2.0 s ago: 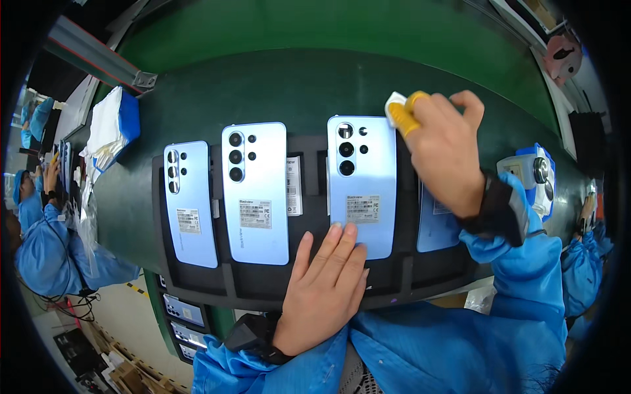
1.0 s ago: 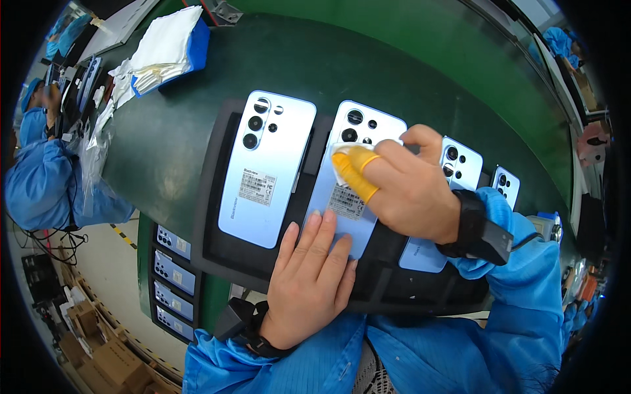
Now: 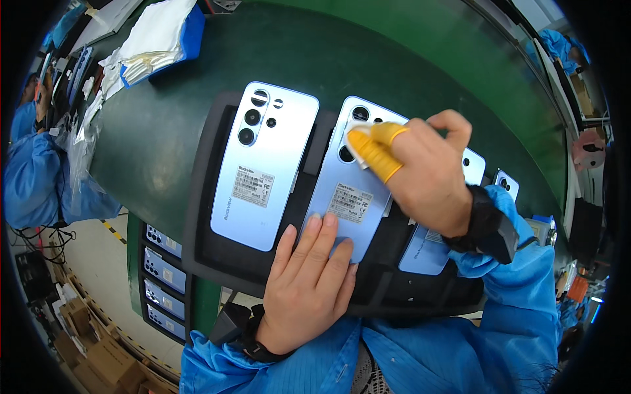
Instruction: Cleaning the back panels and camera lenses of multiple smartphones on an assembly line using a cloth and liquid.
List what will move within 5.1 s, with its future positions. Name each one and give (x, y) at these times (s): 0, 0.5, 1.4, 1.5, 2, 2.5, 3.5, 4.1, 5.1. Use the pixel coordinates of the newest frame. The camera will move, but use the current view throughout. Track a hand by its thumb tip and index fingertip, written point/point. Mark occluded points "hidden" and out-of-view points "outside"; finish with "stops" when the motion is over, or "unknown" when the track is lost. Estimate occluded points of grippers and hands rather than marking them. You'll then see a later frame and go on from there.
small white wiping cloth: (355, 140) (379, 93) (355, 135) (354, 132) (335, 116) (373, 108) (398, 161) (354, 99) (309, 209)
right hand: (380, 164)/(381, 160) (391, 122)/(387, 115) (375, 150)/(379, 149) (374, 147)/(379, 147) (367, 135)/(366, 134) (393, 125)/(384, 118) (408, 186)/(410, 171) (378, 121)/(369, 114) (338, 236)/(331, 223)

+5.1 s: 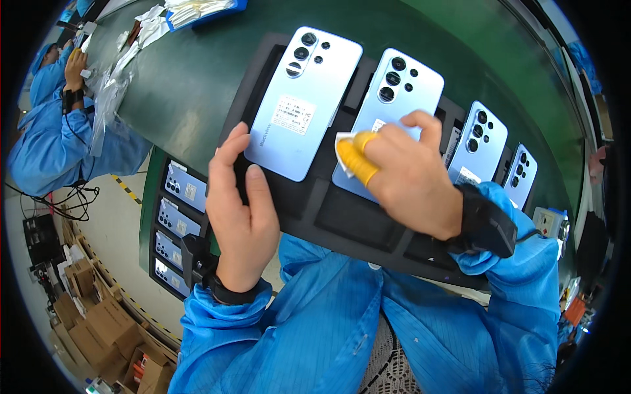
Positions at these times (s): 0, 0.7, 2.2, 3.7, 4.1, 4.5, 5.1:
small white wiping cloth: (343, 150) (297, 82) (342, 33) (313, 61) (302, 33) (360, 53) (334, 96)
left hand: (247, 169)/(242, 134) (312, 160)/(301, 124) (312, 168)/(301, 131) (308, 171)/(300, 134) (308, 173)/(299, 137) (305, 172)/(295, 134) (221, 188)/(227, 154)
right hand: (369, 179)/(363, 166) (331, 94)/(323, 89) (360, 51)/(359, 46) (340, 75)/(325, 62) (332, 47)/(328, 44) (376, 80)/(376, 75) (353, 124)/(348, 111)

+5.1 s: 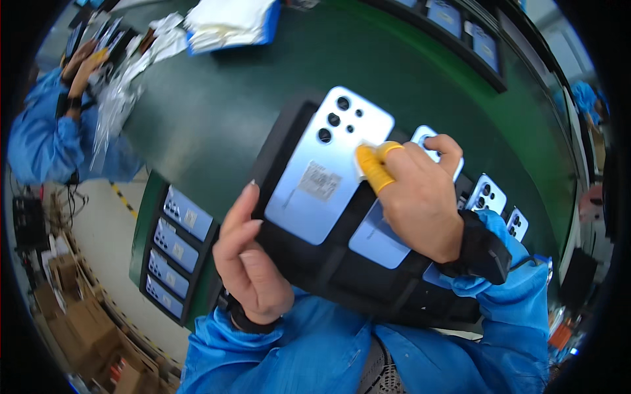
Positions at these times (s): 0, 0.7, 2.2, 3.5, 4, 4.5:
small white wiping cloth: (361, 160) (277, 222) (387, 150) (372, 120) (300, 232) (332, 232)
left hand: (251, 250)/(258, 217) (205, 261)/(217, 207) (328, 230)/(305, 179) (326, 223)/(306, 176) (219, 250)/(237, 209) (223, 223)/(232, 187)
right hand: (375, 190)/(372, 177) (306, 237)/(303, 233) (403, 165)/(401, 147) (390, 137)/(389, 129) (325, 240)/(320, 237) (361, 257)/(348, 248)

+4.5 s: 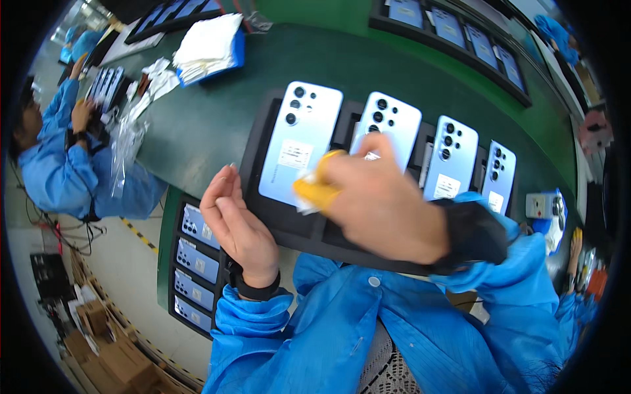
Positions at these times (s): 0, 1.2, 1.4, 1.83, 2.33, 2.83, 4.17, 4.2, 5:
small white wiping cloth: (306, 194) (525, 231) stops
black foam tray of four blue phones: (404, 182) (376, 192) (372, 195) (378, 201) (391, 203) (391, 200) (400, 77) (403, 72) (385, 15)
left hand: (217, 201)/(222, 175) (226, 170)/(236, 171) (226, 173)/(236, 173) (228, 177)/(238, 176) (233, 175)/(245, 177) (228, 175)/(242, 180) (279, 126)/(266, 110) (282, 126)/(270, 111) (351, 98)/(349, 99)
right hand: (334, 208)/(321, 203) (499, 241)/(507, 228) (499, 240)/(507, 227) (499, 242)/(507, 228) (502, 238)/(508, 225) (502, 236)/(508, 224) (524, 130)/(533, 121) (524, 124)/(533, 116) (445, 20)/(446, 12)

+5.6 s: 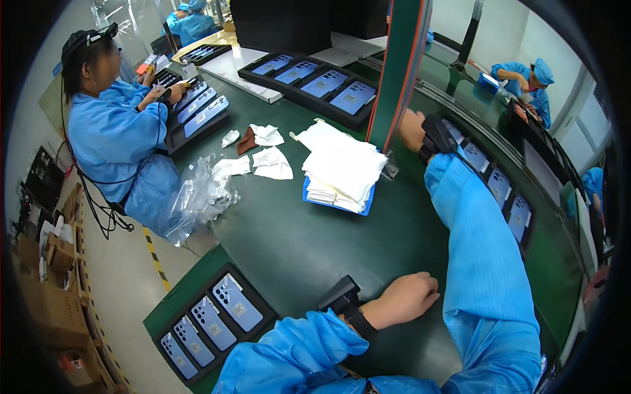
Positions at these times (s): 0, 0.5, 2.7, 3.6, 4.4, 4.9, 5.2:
black foam tray of four blue phones: (205, 330) (205, 330) (205, 330) (205, 330) (208, 334) (209, 364) (211, 374)
black foam tray of four blue phones: (314, 81) (325, 80) (493, 220) stops
left hand: (439, 296)/(435, 294) (440, 304)/(438, 293) (428, 263)/(424, 264) (374, 356)/(376, 338) (268, 321)/(258, 315) (266, 369)/(255, 364) (256, 391)/(247, 382)
right hand: (401, 128)/(393, 116) (370, 125)/(366, 108) unknown

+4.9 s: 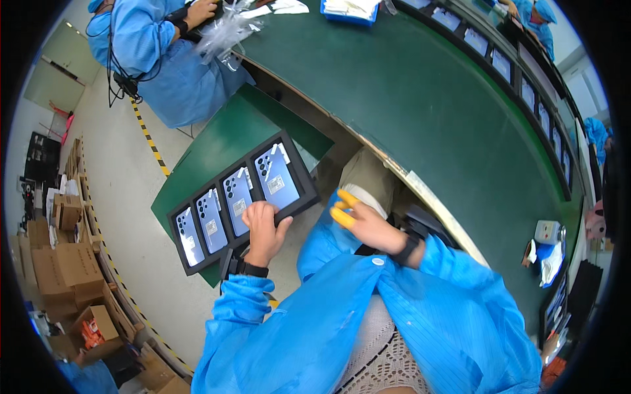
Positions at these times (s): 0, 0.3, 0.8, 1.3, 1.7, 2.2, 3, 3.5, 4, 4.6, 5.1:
black foam tray of four blue phones: (229, 209) (231, 219) (235, 217) (255, 196) (457, 170) (478, 173) (470, 167) (465, 163) (427, 156) (462, 167) (462, 167)
left hand: (289, 221)/(277, 213) (280, 254)/(269, 240) (178, 257)/(190, 265) (146, 247)/(154, 241) (272, 99)/(278, 101) (374, 99)/(364, 105) (360, 100)/(341, 103) (355, 94)/(338, 98) (348, 101)/(329, 104) (474, 189)/(472, 171) (484, 178)/(474, 182)
right hand: (332, 214)/(337, 197) (295, 223)/(298, 213) (291, 248)/(302, 219) (358, 255)/(362, 203) (526, 246)/(520, 239) (515, 272)/(516, 261) (510, 268)/(512, 260) (510, 261)/(513, 255) (513, 264)/(524, 258) (482, 231)/(492, 216) (500, 241)/(510, 239)

